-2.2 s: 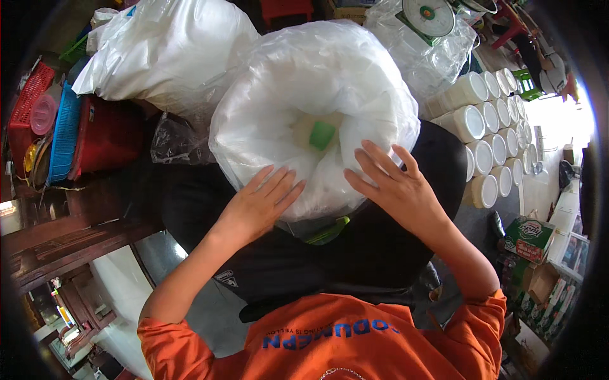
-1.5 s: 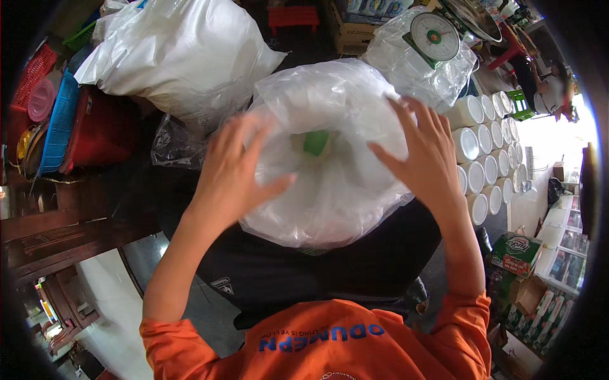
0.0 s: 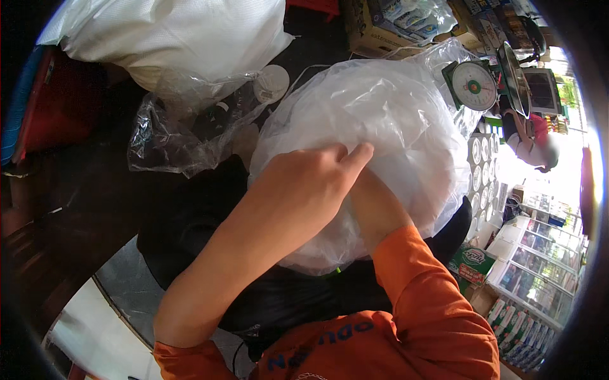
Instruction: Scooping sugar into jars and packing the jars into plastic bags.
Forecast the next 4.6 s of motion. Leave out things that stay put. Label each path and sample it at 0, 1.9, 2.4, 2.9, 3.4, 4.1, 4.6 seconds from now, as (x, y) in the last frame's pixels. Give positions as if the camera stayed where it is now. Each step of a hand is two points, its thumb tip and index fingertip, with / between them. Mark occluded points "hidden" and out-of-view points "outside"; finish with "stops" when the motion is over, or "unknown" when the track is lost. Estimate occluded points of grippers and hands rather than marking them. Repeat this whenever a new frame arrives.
open plastic-lined sugar sack: (362, 157) (352, 162) (365, 153) (361, 136) (372, 149) (371, 174) (389, 172)
green plastic scoop: hidden (299, 168) hidden hidden hidden (311, 162) (311, 162)
left hand: (346, 177)/(356, 154) (352, 123)/(355, 109) (364, 127)/(362, 107) (395, 124)/(392, 119) (391, 133)/(389, 112) (379, 138)/(378, 122) (416, 141)/(419, 129)
right hand: (310, 157)/(315, 155) (304, 167)/(305, 160) (317, 159)/(314, 153) (334, 186)/(327, 181) (308, 179)/(301, 172) (360, 192)/(352, 170) (446, 207)/(456, 189)

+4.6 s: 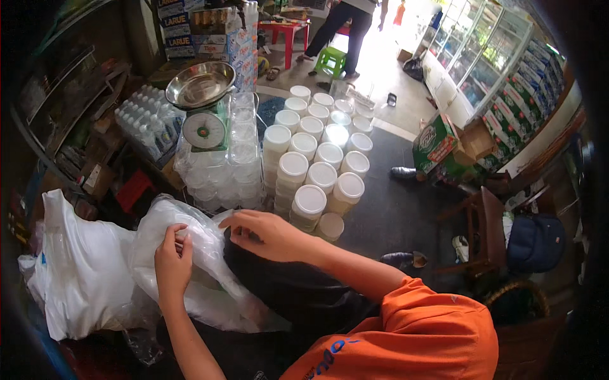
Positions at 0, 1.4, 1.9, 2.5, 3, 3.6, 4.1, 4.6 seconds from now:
open plastic-lined sugar sack: (200, 266) (183, 243) (193, 247) (193, 246) (189, 250) (198, 262) (194, 268) (201, 266)
green dial scale with steel pan: (205, 123) (211, 119) (293, 94) (299, 115) stops
left hand: (188, 238)/(185, 228) (193, 225)/(189, 211) (192, 225)/(189, 210) (191, 227)/(188, 211) (195, 228)/(190, 210) (162, 251)/(155, 237) (142, 281)/(125, 270) (168, 278)/(144, 284)
right hand: (237, 240)/(224, 225) (214, 128)/(217, 98) (299, 102)/(306, 79) (305, 122)/(310, 100) (316, 130)/(332, 108) (245, 210)/(246, 201) (284, 293)/(274, 235) (306, 241)/(303, 215)

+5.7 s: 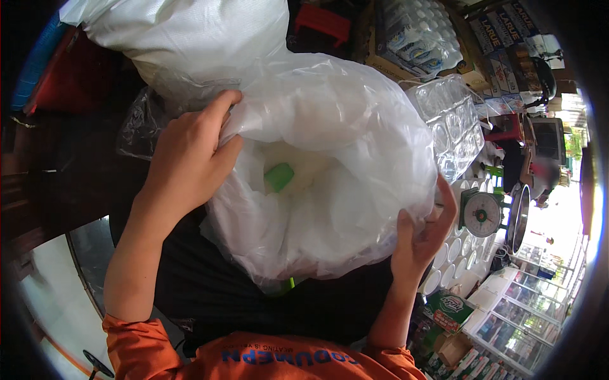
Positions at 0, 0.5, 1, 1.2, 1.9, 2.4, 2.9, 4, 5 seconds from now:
open plastic-lined sugar sack: (322, 166) (325, 170) (317, 178) (312, 179) (297, 174) (311, 161) hidden (422, 360) (407, 325)
left hand: (232, 139)/(235, 99) (229, 139)/(234, 99) (226, 131)/(236, 104) (215, 130)/(219, 116) (221, 153)/(207, 121) (153, 84)/(165, 68) (110, 51)/(134, 46) (399, 357)/(407, 345) (339, 227)/(349, 208)
right hand: (404, 216)/(445, 181) (386, 199)/(428, 169) (385, 210)/(427, 175) (378, 214)/(420, 174) (352, 213)/(384, 190) (400, 160)/(412, 128) unknown

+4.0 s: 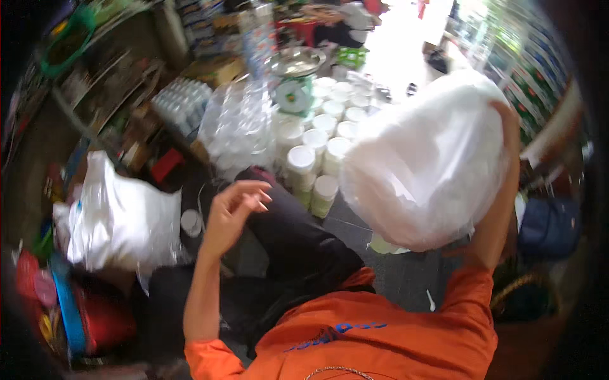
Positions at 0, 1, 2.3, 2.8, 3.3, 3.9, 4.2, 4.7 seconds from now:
open plastic-lined sugar sack: (426, 163) (400, 175) (356, 146) stops
plastic-wrapped pack of empty jars: (238, 116) (238, 116) (235, 117) (234, 117) (217, 118) (176, 148) (172, 164) (187, 190)
left hand: (256, 192)/(267, 184) (176, 203)/(184, 197) (192, 205)/(189, 199) (195, 206)/(192, 201) (192, 206)/(190, 204) (138, 183)/(142, 183) (140, 194)/(147, 194) (155, 188)/(163, 199)
right hand: (495, 107)/(487, 100) (435, 143)/(448, 122) (239, 140)/(241, 116) (234, 135)/(235, 126) (214, 122)/(217, 118) (190, 112)/(192, 109) (188, 123)/(190, 119) (200, 183)/(193, 175)

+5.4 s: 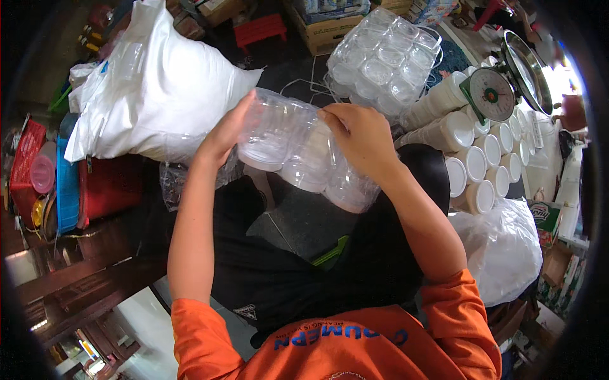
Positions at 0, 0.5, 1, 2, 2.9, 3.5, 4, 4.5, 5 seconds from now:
plastic-wrapped pack of empty jars: (309, 150) (311, 165) (311, 166) (292, 159) (326, 71) (233, 47) (252, 60) (280, 96) (296, 107)
left hand: (248, 89)/(257, 101) (270, 112)/(271, 125) (276, 113)/(274, 124) (281, 110)/(275, 101) (164, 72)/(172, 71) (85, 137)/(122, 81) (141, 128)/(155, 99) (152, 99)/(182, 78) (210, 95)/(235, 97)
right hand: (324, 114)/(324, 114) (330, 138)/(331, 138) (318, 146)/(310, 124) (292, 184)/(297, 106) (431, 71)/(450, 48) (450, 64)/(427, 41) (387, 78)/(377, 82) (361, 73)/(336, 76) (376, 78)/(359, 83)

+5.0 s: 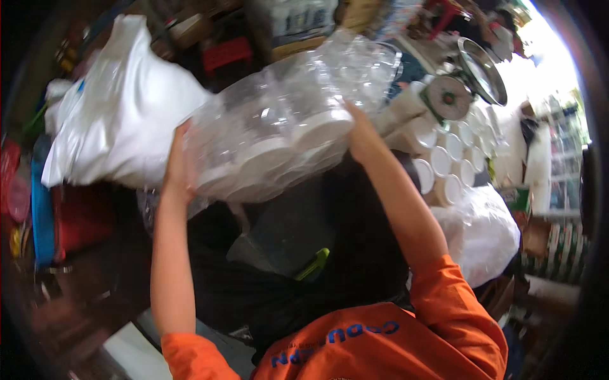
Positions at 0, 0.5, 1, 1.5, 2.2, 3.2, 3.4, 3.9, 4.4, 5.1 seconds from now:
plastic-wrapped pack of empty jars: (268, 128) (268, 150) (269, 157) (275, 151) (290, 174) (289, 185) (292, 187) (292, 190) (295, 187) (294, 183)
left hand: (187, 120)/(208, 122) (208, 134)/(205, 142) (234, 151)/(217, 142) (249, 146)/(227, 130) (307, 143)/(290, 144) (287, 148)/(264, 160) (278, 146)/(264, 164) (280, 147)/(268, 164) (281, 149)/(267, 166) (273, 152)/(263, 166)
right hand: (340, 95)/(324, 102) (325, 105)/(323, 118) (306, 140)/(317, 115) (307, 149)/(308, 129) (309, 189)/(310, 178) (265, 213)/(260, 186) (263, 217)/(264, 190) (264, 213)/(269, 198) (273, 220)/(273, 208) (270, 215)/(269, 208)

